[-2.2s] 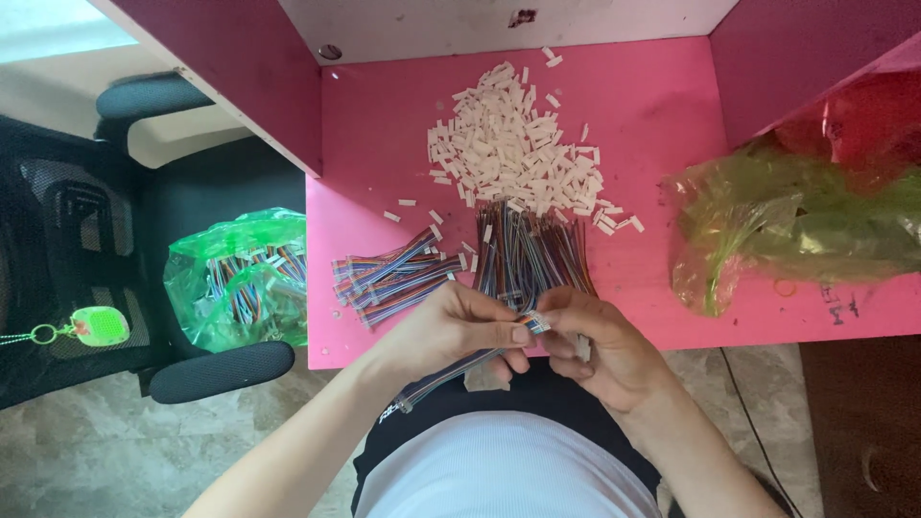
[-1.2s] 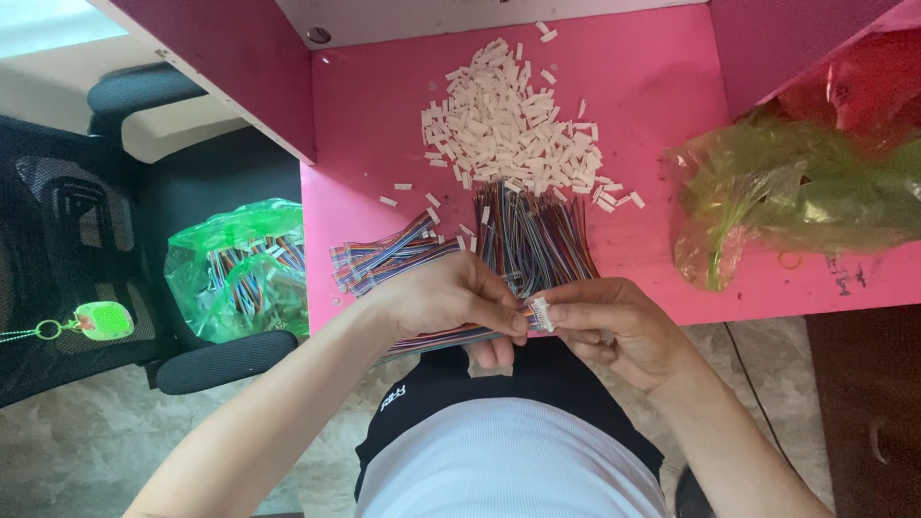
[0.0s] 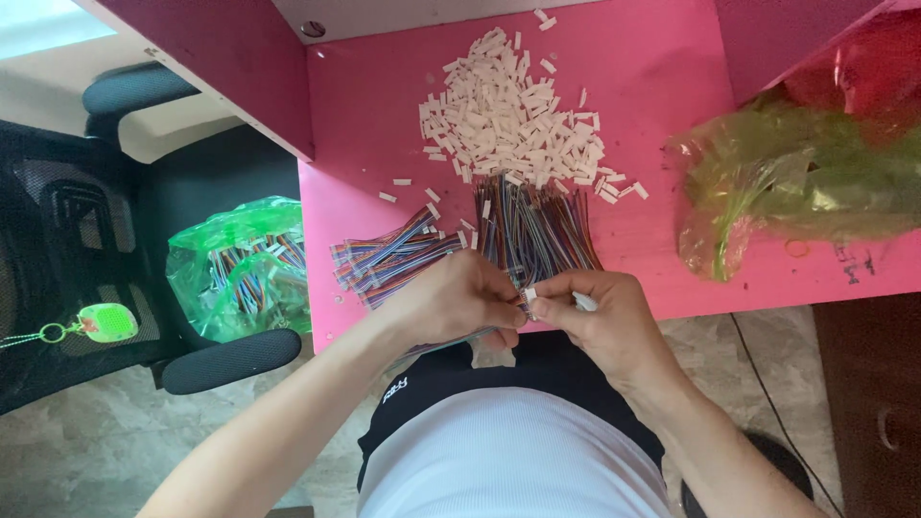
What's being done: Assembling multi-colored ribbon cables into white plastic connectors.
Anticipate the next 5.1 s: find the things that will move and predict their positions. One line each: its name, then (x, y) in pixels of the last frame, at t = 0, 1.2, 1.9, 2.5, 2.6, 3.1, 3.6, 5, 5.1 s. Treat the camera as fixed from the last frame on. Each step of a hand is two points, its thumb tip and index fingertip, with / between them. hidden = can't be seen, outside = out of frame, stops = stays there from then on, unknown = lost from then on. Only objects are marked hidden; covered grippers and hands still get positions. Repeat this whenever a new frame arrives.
multi-colored ribbon cable: (449, 341) (488, 277) hidden hidden hidden hidden hidden hidden hidden
multi-colored ribbon cable: hidden hidden hidden (568, 209) (538, 210) (515, 253) (509, 330) (488, 327) (477, 327)
white plastic connector: (530, 296) (495, 268) hidden hidden hidden hidden hidden hidden hidden
left hand: (520, 321)/(516, 327) (480, 281)/(479, 281) (509, 288)/(510, 278) (553, 297)/(567, 281) (548, 285)/(562, 284) (508, 205)/(530, 204) (555, 297)/(561, 305) (535, 284)/(549, 291) (524, 282)/(538, 289)
right hand: (534, 306)/(530, 300) (557, 280)/(550, 273) (574, 298)/(577, 307) (567, 291)/(552, 294) (551, 293)/(544, 302) (540, 326)/(528, 337) (583, 243)/(559, 271) (607, 257)/(564, 248) (582, 281)/(549, 260)

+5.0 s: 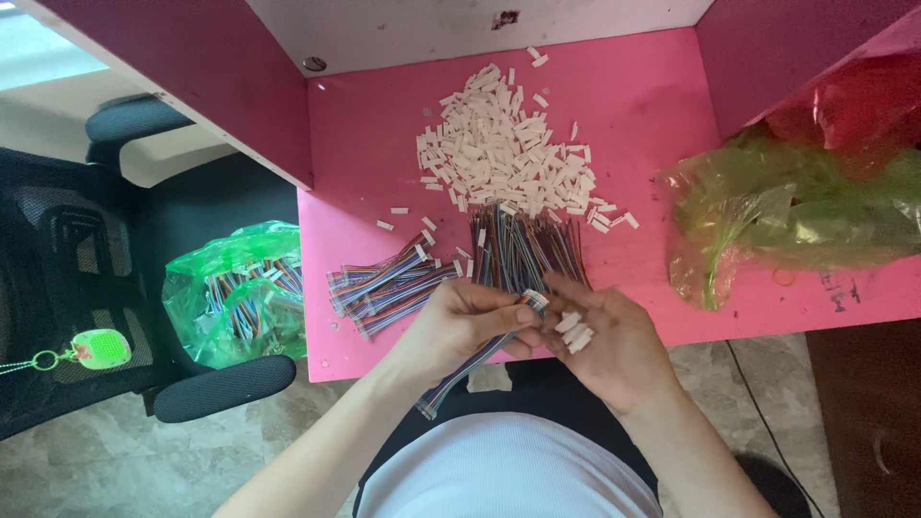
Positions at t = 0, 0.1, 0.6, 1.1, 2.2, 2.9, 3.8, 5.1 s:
multi-colored ribbon cable: (479, 355) (468, 356) (471, 386) (461, 388) (448, 370) (448, 365) (482, 323) hidden
white plastic connector: hidden hidden (539, 343) (526, 338) (529, 338) (515, 330) (520, 314) hidden
handful of white plastic connectors: (574, 332) (570, 337) (569, 335) (568, 333) (589, 357) (569, 337) hidden hidden
left hand: (525, 313)/(539, 320) (513, 311)/(528, 317) (519, 352)/(530, 363) (520, 372)/(526, 382) (511, 353)/(511, 367) (508, 354)/(503, 361) (502, 331)/(489, 349) (495, 303)/(494, 292)
right hand: (595, 285)/(553, 275) (571, 309)/(539, 287) (538, 323)/(517, 322) (544, 350)/(517, 321) (546, 336)/(532, 330) (520, 341)/(514, 330) (529, 319)/(520, 309) (579, 328)/(598, 311)

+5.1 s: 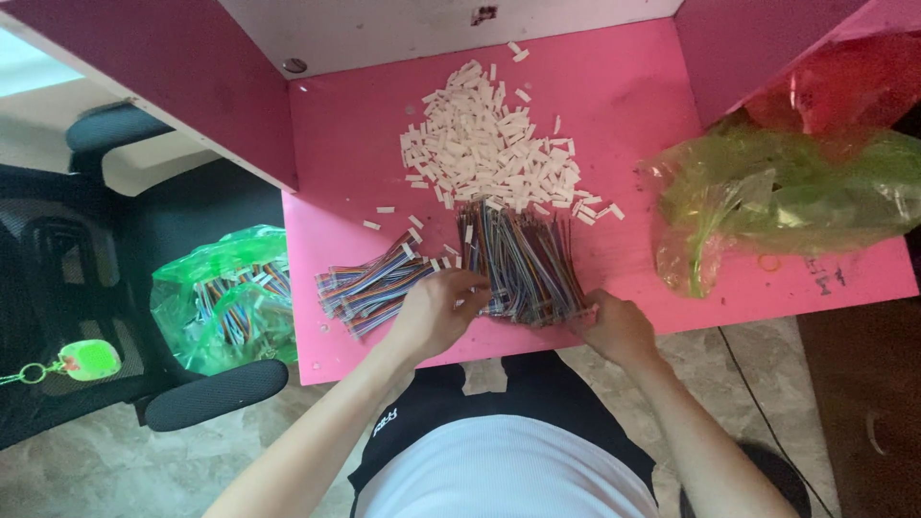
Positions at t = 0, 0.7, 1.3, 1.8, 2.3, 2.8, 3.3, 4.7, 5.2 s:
multi-colored ribbon cable: hidden (503, 220) (478, 229) (475, 302) (463, 315) (454, 323) (450, 326) (439, 320) (430, 331)
handful of white plastic connectors: hidden hidden hidden hidden hidden hidden hidden (525, 279) (540, 307)
left hand: (482, 298)/(481, 287) (516, 265)/(534, 254) (477, 220)/(496, 218) (513, 246)/(517, 254) (498, 258)/(503, 269) (493, 269)/(500, 274) (485, 267)/(494, 269) (477, 263)/(491, 271) (467, 276)/(484, 285)
right hand: (569, 320)/(587, 303) (534, 301)/(528, 311) (522, 294)/(524, 307) (521, 206)/(505, 218) (510, 224)/(515, 250) (504, 232)/(519, 272) (496, 236)/(484, 259) (517, 247)/(482, 231) (506, 270)/(489, 281)

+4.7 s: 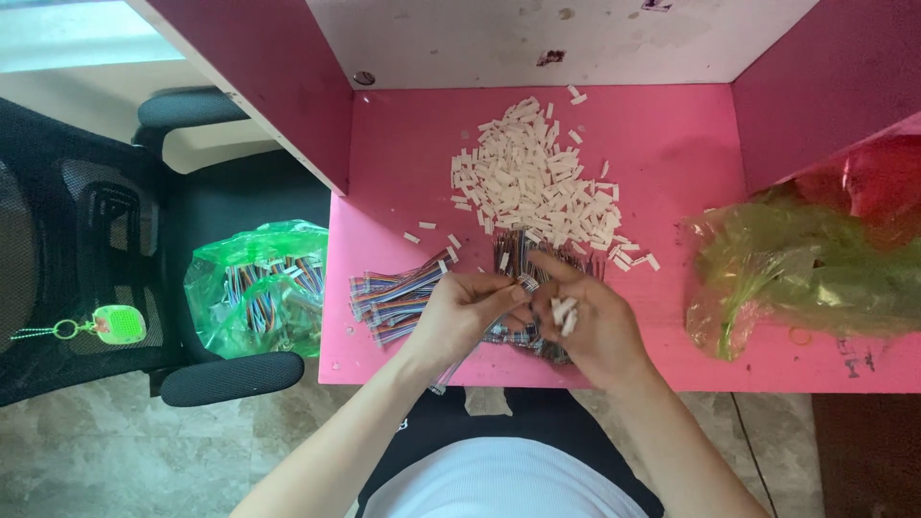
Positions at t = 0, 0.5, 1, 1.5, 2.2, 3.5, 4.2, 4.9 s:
multi-colored ribbon cable: (475, 340) (467, 349) (467, 358) (460, 337) (459, 331) (458, 328) (477, 323) (495, 298)
white plastic connector: hidden (547, 299) (538, 314) (539, 309) (538, 306) (533, 302) (528, 302) (519, 293)
handful of white plastic connectors: (564, 314) (573, 342) hidden hidden hidden hidden hidden hidden
left hand: (520, 291)/(531, 300) (512, 303)/(525, 313) (521, 323)/(531, 335) (520, 319)/(525, 330) (523, 318)/(523, 328) (523, 319)/(521, 324) (517, 314)/(508, 329) (508, 299)/(496, 300)
right hand: (562, 281)/(528, 261) (545, 302)/(525, 309) (541, 325)/(531, 327) (557, 311)/(537, 299) (556, 304)/(536, 296) (544, 305)/(533, 297) (531, 311)/(524, 302) (533, 288)/(527, 286)

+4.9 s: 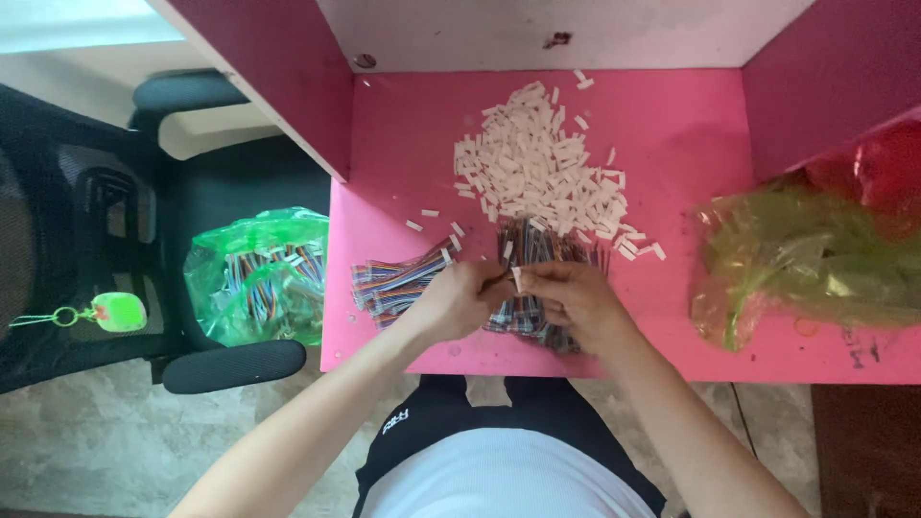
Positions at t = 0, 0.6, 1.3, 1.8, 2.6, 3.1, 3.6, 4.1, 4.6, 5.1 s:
multi-colored ribbon cable: hidden hidden (489, 245) (487, 312) (474, 321) (456, 327) (459, 331) (457, 326) (445, 321) (446, 324)
white plastic connector: hidden hidden hidden hidden hidden (518, 276) (528, 289) (530, 299) (526, 296) (518, 284)
left hand: (507, 283)/(495, 285) (494, 284)/(487, 281) (476, 210)/(496, 206) (519, 267)/(525, 275) (507, 272)/(519, 276) (501, 282)/(513, 287) (508, 297)/(518, 304) (514, 309)/(519, 315) (506, 307)/(503, 317) (509, 303)/(504, 313)
right hand: (532, 273)/(526, 271) (531, 297)/(535, 304) (517, 297)/(523, 306) (528, 234)/(521, 253) (530, 250)/(529, 271) (538, 279)/(521, 264) (535, 285)/(517, 283) (536, 295)/(521, 292) (542, 295)/(526, 288) (531, 288)/(524, 281)

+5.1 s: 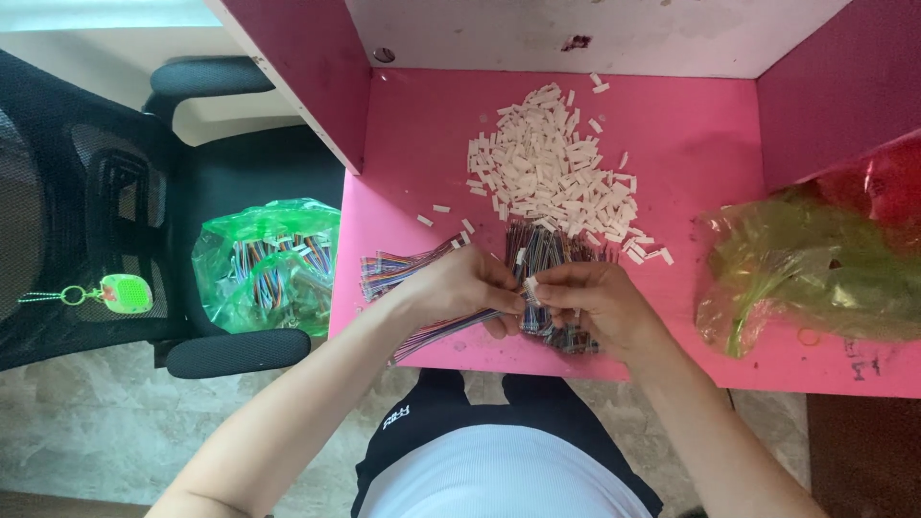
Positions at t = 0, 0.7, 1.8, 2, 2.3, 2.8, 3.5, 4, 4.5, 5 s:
multi-colored ribbon cable: (458, 324) (454, 322) (469, 319) (468, 317) (488, 285) (495, 289) (508, 277) (500, 284) (501, 278) (502, 289)
left hand: (524, 306)/(517, 316) (517, 303)/(508, 315) (517, 278)/(513, 280) (516, 275)/(506, 279) (512, 294)/(500, 307) (513, 297)/(506, 304) (507, 298)/(509, 284) (516, 296)/(526, 272) (514, 285)/(507, 284) (517, 292)/(511, 305)

